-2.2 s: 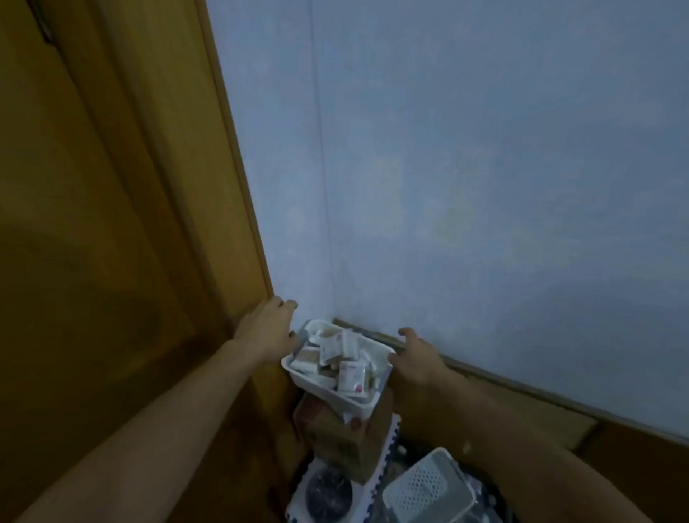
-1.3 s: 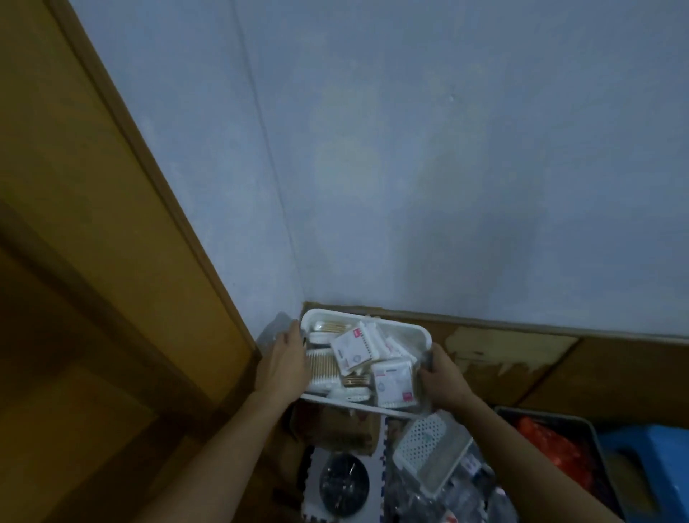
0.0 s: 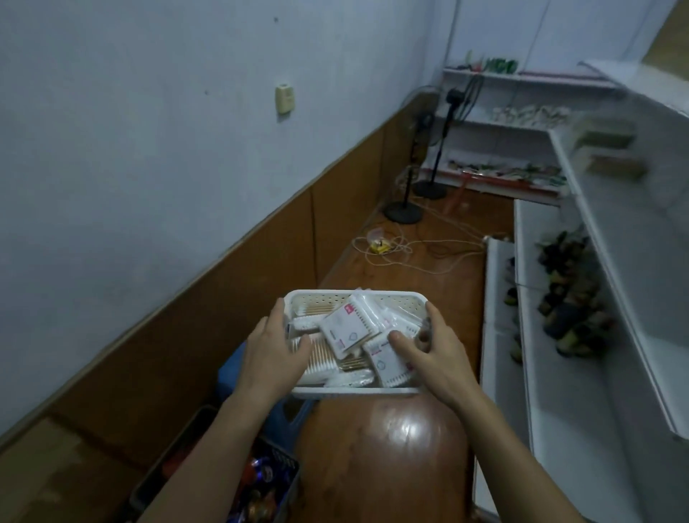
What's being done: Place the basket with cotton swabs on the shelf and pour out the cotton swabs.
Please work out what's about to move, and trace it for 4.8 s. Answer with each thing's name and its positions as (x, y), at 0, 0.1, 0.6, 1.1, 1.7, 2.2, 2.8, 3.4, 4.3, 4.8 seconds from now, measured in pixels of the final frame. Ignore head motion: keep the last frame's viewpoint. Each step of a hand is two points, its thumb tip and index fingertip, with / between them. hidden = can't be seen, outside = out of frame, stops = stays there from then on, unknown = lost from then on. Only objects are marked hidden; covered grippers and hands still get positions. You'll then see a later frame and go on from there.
white perforated plastic basket: (355, 342) (377, 319) (415, 212) (445, 170) (474, 131) (480, 113) (510, 97) (536, 92) (614, 94) (633, 100)
left hand: (308, 330)/(278, 292) (331, 304)/(307, 274) (395, 205)/(382, 186) (414, 160)/(414, 148) (450, 122)/(449, 115) (460, 106)/(462, 96) (496, 90)/(496, 84) (524, 85)/(526, 80) (601, 86)/(603, 82) (617, 94)/(624, 90)
right hand: (391, 334)/(411, 300) (412, 311)/(431, 286) (434, 205)/(456, 194) (464, 163)/(480, 158) (494, 127)/(504, 122) (497, 113)/(506, 106) (526, 97)/(533, 91) (548, 90)/(558, 86) (625, 90)/(637, 87) (646, 95)/(659, 95)

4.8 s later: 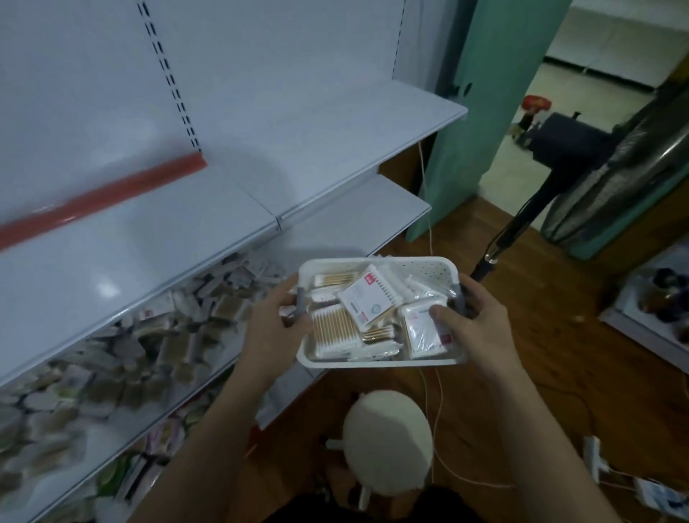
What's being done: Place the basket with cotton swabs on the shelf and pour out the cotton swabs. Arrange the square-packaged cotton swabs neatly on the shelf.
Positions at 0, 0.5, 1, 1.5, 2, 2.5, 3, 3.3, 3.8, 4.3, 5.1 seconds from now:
white perforated plastic basket: (379, 312) (348, 248) (333, 238) (332, 252) (334, 234) (310, 223) (304, 220) (301, 221) (302, 213) (339, 196) (357, 205)
left hand: (304, 310)/(308, 276) (301, 266)/(285, 238) (296, 255)/(284, 234) (297, 260)/(287, 244) (302, 253)/(288, 239) (290, 228)/(268, 218) (299, 235)/(268, 219) (299, 252)/(273, 226) (308, 255)/(288, 223) (312, 247)/(296, 227) (325, 248)/(317, 230)
right hand: (432, 309)/(454, 274) (377, 239)/(383, 219) (353, 222)/(356, 206) (344, 225)/(349, 207) (349, 196)/(345, 190) (288, 184)/(286, 187) (298, 232)/(318, 194) (293, 237)/(303, 194) (298, 227)/(307, 182) (334, 205)/(357, 175) (366, 202)/(375, 200)

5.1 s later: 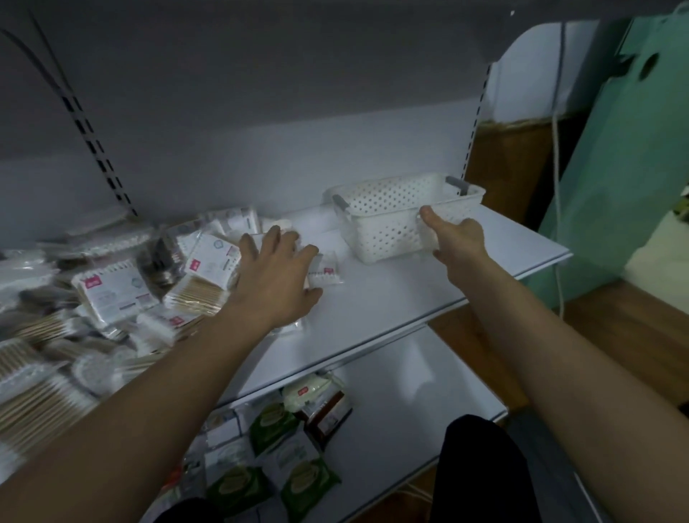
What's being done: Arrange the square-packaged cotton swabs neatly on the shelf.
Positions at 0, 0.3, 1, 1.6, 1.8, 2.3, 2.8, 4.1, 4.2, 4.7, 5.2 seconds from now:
white perforated plastic basket: (404, 213) (408, 212) (448, 205) (447, 218) (463, 217) (478, 206) (418, 191) stops
square cotton swab pack: hidden hidden hidden hidden hidden hidden hidden (351, 240) (349, 240) (311, 207) (293, 198)
left hand: (318, 288)/(310, 250) (314, 291)/(306, 260) (313, 293)/(306, 264) (312, 291)/(307, 264) (315, 289)/(310, 262) (313, 283)/(310, 263) (311, 260)/(313, 245) (301, 279)/(295, 249) (305, 272)/(295, 243) (313, 258)/(295, 218) (307, 219)/(282, 191)
right hand: (422, 205)/(447, 215) (355, 245)/(372, 206) (426, 231)/(444, 219) (488, 241)/(472, 223) (433, 230)/(445, 194) (505, 233)/(492, 211) (449, 233)/(443, 203) (371, 225)/(355, 243) (369, 223)/(354, 247) (323, 181)/(324, 213) (316, 200)/(299, 208)

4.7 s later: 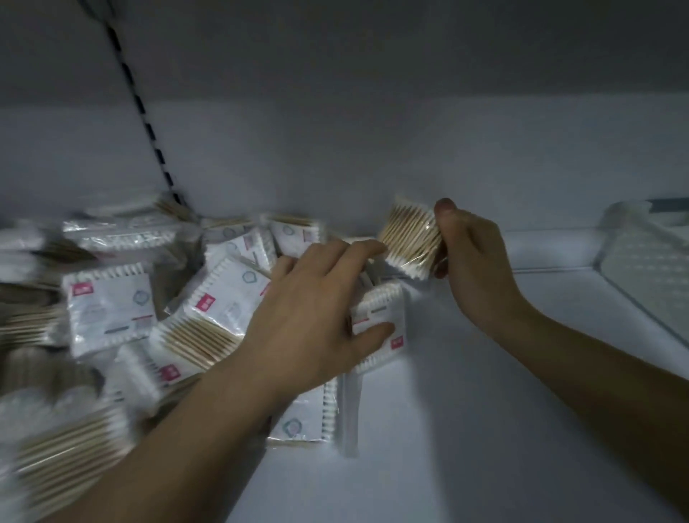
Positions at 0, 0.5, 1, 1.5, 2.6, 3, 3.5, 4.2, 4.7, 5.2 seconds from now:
square cotton swab pack: (410, 237) (380, 219) (344, 211) (355, 231) (322, 224) (345, 212) (414, 235) (403, 240) (422, 260) (425, 268)
square cotton swab pack: (380, 324) (380, 324) (383, 301) (439, 244) (362, 232) (382, 227) (448, 249) (436, 266) (483, 260) (546, 265)
square cotton swab pack: hidden hidden hidden (392, 312) (392, 312) (433, 315) (531, 255) (535, 251) (528, 252) (521, 254)
left hand: (391, 327)/(380, 249) (399, 257)/(370, 203) (366, 236)/(352, 227) (336, 251)/(355, 230) (363, 236)/(348, 220) (386, 231)/(365, 220) (462, 255)/(433, 240) (448, 278)/(425, 245) (451, 260)/(440, 255) (430, 276)/(431, 264)
right hand: (442, 199)/(429, 251) (422, 230)/(389, 237) (384, 309)/(392, 268) (444, 239)/(440, 205) (406, 324)/(388, 287) (404, 352)/(391, 287) (509, 262)/(535, 252) (548, 253)/(556, 247) (504, 263)/(513, 262) (560, 264)/(570, 261)

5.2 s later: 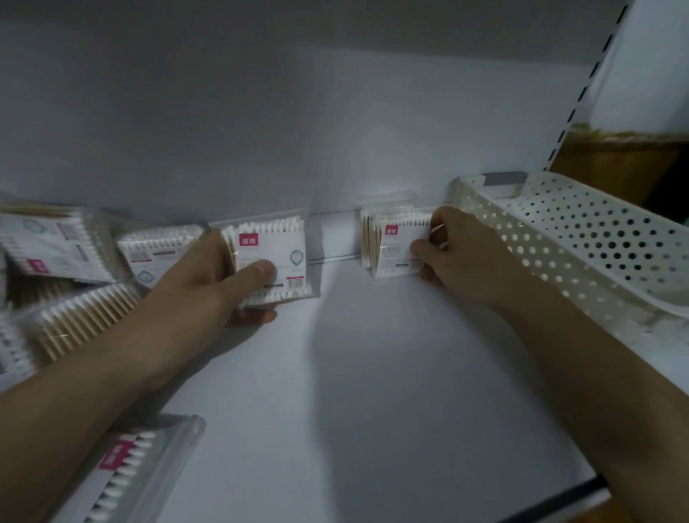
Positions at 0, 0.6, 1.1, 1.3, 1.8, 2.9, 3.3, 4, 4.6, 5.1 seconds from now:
square cotton swab pack: (268, 259) (294, 266) (407, 244) (407, 250) stops
square cotton swab pack: (403, 244) (389, 244) (376, 244) (376, 244) (376, 244) (376, 244) hidden hidden hidden hidden
square cotton swab pack: (127, 472) (127, 472) (127, 472) (127, 472) (127, 472) (151, 414) (236, 283) (110, 261) (8, 224) (1, 215)
square cotton swab pack: (159, 253) (159, 253) (159, 253) (159, 253) (159, 253) (159, 253) (177, 251) (207, 246) (37, 242) (4, 261)
square cotton swab pack: (86, 318) (86, 318) (86, 318) (86, 318) (86, 318) (86, 318) (86, 318) (86, 318) (86, 318) (171, 234)
left hand: (266, 267)/(271, 253) (291, 291)/(301, 266) (308, 326)/(312, 285) (306, 328)/(314, 297) (308, 330)/(312, 304) (49, 344)/(81, 312) (141, 314)/(153, 267) (62, 284)/(18, 258) (36, 250)/outside (3, 261)/outside
right hand: (413, 241)/(422, 238) (337, 248)/(350, 227) (412, 247)/(418, 233) (415, 250)/(420, 235) (415, 249)/(446, 209) outside/(123, 446) (144, 295)/(183, 231) (231, 246)/(226, 232) (136, 269)/(168, 296) (191, 250)/(218, 203)

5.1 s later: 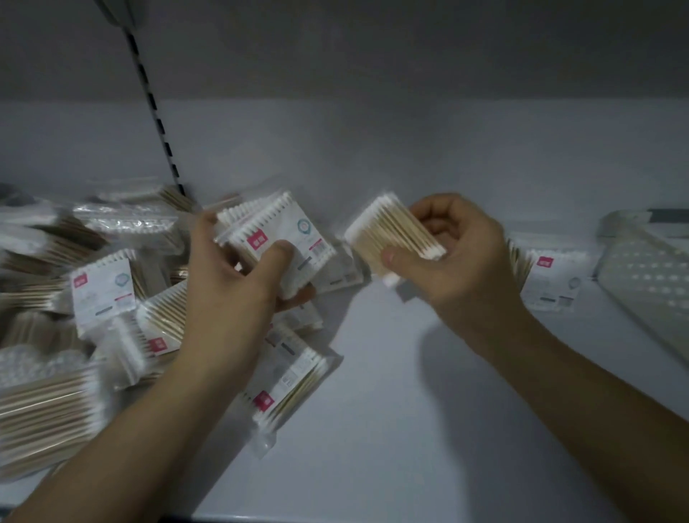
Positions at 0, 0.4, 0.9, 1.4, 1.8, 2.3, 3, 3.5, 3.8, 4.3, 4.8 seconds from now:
square cotton swab pack: (282, 244) (301, 238) hidden hidden hidden hidden hidden hidden hidden hidden hidden
square cotton swab pack: (393, 237) (340, 269) (270, 250) (250, 251) (192, 243) (298, 258) (420, 266) (436, 269) (442, 273) (462, 278) (476, 294)
square cotton swab pack: (342, 270) (345, 267) (347, 265) (325, 253) (258, 239) (346, 271) (442, 282) (455, 287) (461, 292) (479, 298) (575, 305)
square cotton swab pack: (285, 377) (285, 377) (285, 377) (285, 377) (271, 381) (499, 260) (568, 284) (555, 293) (555, 290) (545, 289) (534, 288)
left hand: (285, 244)/(259, 210) (327, 238)/(314, 231) (271, 253)/(260, 222) (303, 215)/(230, 171) (261, 226)/(192, 189) (373, 259)/(301, 212) (454, 269)/(412, 224) (474, 277)/(426, 220) (481, 279)/(431, 220) (495, 268)/(458, 245) (481, 282)/(456, 250)
right hand: (385, 251)/(409, 220) (357, 266)/(345, 236) (359, 279)/(369, 271) (335, 263)/(349, 260) (264, 389)/(295, 368) (493, 279)/(494, 235) (581, 287)/(591, 264) (578, 298)/(607, 251) (576, 296)/(607, 248) (491, 310)/(523, 257) (593, 310)/(608, 297)

